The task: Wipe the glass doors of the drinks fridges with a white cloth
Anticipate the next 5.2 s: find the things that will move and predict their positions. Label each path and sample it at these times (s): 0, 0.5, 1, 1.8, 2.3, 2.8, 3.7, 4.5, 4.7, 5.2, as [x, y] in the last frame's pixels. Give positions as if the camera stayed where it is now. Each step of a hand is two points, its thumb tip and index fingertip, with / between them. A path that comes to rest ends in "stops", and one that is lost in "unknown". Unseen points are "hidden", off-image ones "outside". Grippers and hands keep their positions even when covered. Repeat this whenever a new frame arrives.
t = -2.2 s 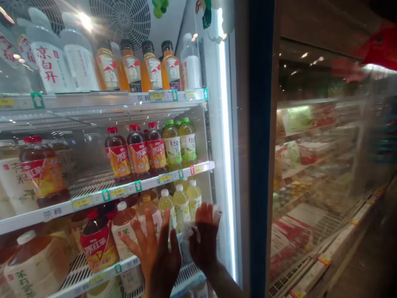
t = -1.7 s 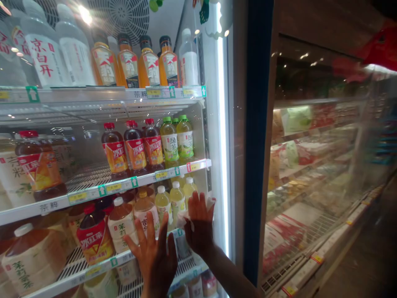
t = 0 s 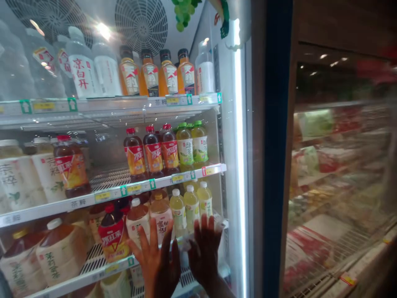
white cloth: [208, 230] [132, 253] [63, 267] [69, 292] [106, 264] [156, 237] [189, 221] [90, 261] [68, 244] [82, 256]
left hand: [168, 241]/[170, 225] [97, 259]/[87, 243] [15, 297]/outside outside [46, 287]/[15, 269] [124, 255]/[98, 241] [141, 243]/[141, 225] [47, 280]/[48, 256] [30, 287]/[30, 263] outside
right hand: [197, 232]/[201, 215] [124, 260]/[110, 242] [57, 276]/[27, 263] outside/[47, 283] [78, 288]/[79, 259] [137, 262]/[138, 233] [173, 233]/[180, 208] [62, 281]/[74, 247] [33, 274]/[57, 231] [59, 283]/[59, 257]

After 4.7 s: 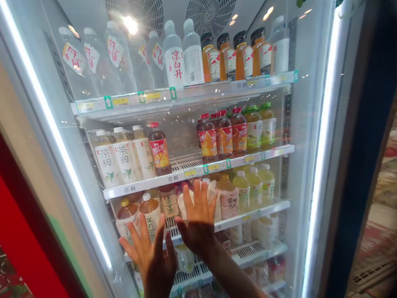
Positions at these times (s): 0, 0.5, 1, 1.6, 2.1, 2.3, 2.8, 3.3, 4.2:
white cloth: [197, 203] [191, 218] [224, 216] [283, 216] [318, 199] [334, 166] [295, 183] [227, 185] [168, 164]
left hand: [164, 236]/[162, 218] [159, 247]/[153, 232] [191, 240]/[191, 227] [254, 216]/[264, 199] [270, 205]/[289, 188] [270, 206]/[289, 188] [248, 204]/[264, 186] [195, 200]/[199, 182] [141, 186]/[135, 162]
right hand: [176, 223]/[187, 193] [176, 237]/[176, 217] [211, 234]/[215, 214] [263, 221]/[273, 202] [297, 202]/[310, 183] [311, 182]/[327, 162] [269, 191]/[285, 169] [202, 193]/[211, 166] [150, 191]/[140, 157]

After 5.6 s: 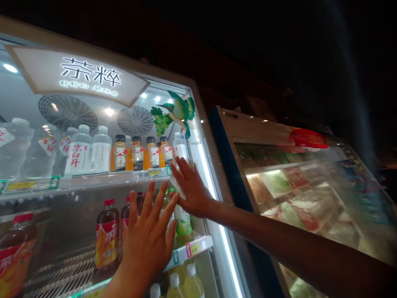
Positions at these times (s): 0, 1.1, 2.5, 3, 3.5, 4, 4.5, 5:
white cloth: [183, 175] [156, 190] outside outside outside outside outside outside
left hand: [178, 223]/[179, 196] [108, 249]/[112, 212] outside unknown
right hand: [170, 203]/[172, 172] [138, 217]/[148, 180] outside outside outside outside outside outside

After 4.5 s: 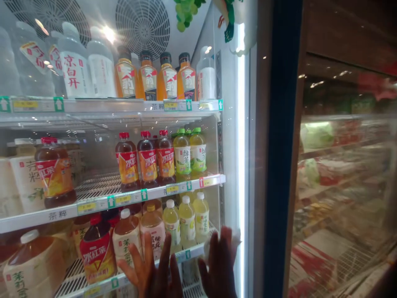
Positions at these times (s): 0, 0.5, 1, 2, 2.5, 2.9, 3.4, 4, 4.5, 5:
white cloth: [223, 243] [168, 267] [113, 260] outside [57, 206] [134, 162] [162, 174] [191, 157] [186, 200] [202, 199]
left hand: [165, 256]/[167, 240] [98, 277]/[88, 258] outside outside outside [60, 238]/[50, 212] [137, 214]/[137, 182] [153, 210]/[156, 186] [151, 208]/[153, 184] [156, 254]/[151, 233]
right hand: [202, 246]/[216, 227] [149, 263]/[165, 240] unknown

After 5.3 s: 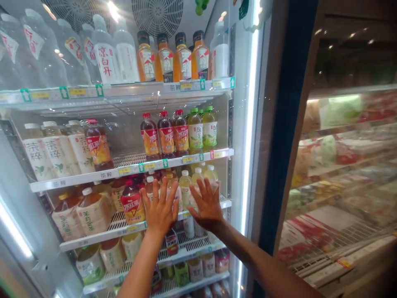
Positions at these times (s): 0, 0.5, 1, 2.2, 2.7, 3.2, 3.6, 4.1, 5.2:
white cloth: [203, 193] [200, 182] [216, 187] [195, 189] [203, 206] [211, 196] [217, 200] [204, 189] [126, 202]
left hand: [177, 198]/[176, 182] [176, 198]/[176, 182] [176, 198]/[176, 182] [176, 198]/[175, 183] [176, 198]/[176, 183] [176, 198]/[176, 183] [176, 198]/[176, 182] [176, 198]/[176, 183] [88, 207]/[74, 189]
right hand: [186, 204]/[189, 186] [185, 198]/[190, 180] [201, 189]/[206, 172] [186, 190]/[185, 176] [191, 199]/[188, 187] [203, 200]/[199, 187] [206, 201]/[205, 188] [194, 196]/[195, 181] [123, 202]/[115, 186]

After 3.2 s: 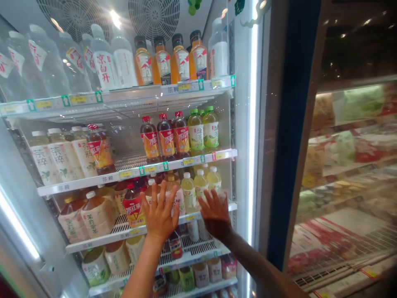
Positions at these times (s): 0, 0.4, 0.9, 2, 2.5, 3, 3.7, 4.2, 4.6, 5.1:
white cloth: [213, 201] [219, 205] [206, 194] [126, 206] [102, 218] [106, 198] [168, 184] [213, 167] [207, 169] [164, 159]
left hand: [176, 203]/[176, 187] [176, 202]/[176, 186] [177, 203]/[176, 187] [90, 211]/[75, 194] [69, 206]/[53, 191] [67, 207]/[53, 191] [113, 198]/[100, 180] [169, 180]/[167, 161] [170, 182]/[170, 163] [125, 192]/[118, 174]
right hand: [205, 205]/[200, 192] [208, 206]/[206, 192] [195, 200]/[196, 186] [124, 206]/[115, 191] [99, 216]/[87, 201] [102, 203]/[89, 188] [163, 187]/[157, 171] [200, 174]/[199, 157] [192, 177]/[191, 159] [152, 179]/[146, 160]

